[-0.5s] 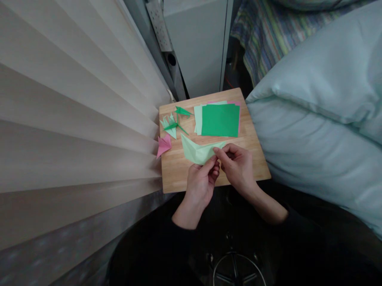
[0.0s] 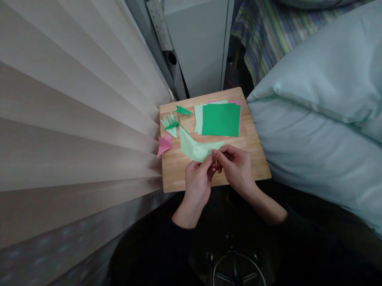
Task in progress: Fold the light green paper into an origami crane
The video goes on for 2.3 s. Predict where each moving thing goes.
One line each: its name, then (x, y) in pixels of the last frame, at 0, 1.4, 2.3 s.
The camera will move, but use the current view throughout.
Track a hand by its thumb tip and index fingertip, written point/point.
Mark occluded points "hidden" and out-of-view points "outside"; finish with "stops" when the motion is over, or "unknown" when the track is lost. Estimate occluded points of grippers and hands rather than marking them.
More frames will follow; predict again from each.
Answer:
left hand: (218, 154)/(214, 160) (211, 149)/(211, 155) (205, 151)/(204, 157)
right hand: (210, 151)/(215, 158) (213, 149)/(218, 157) (224, 140)/(227, 144)

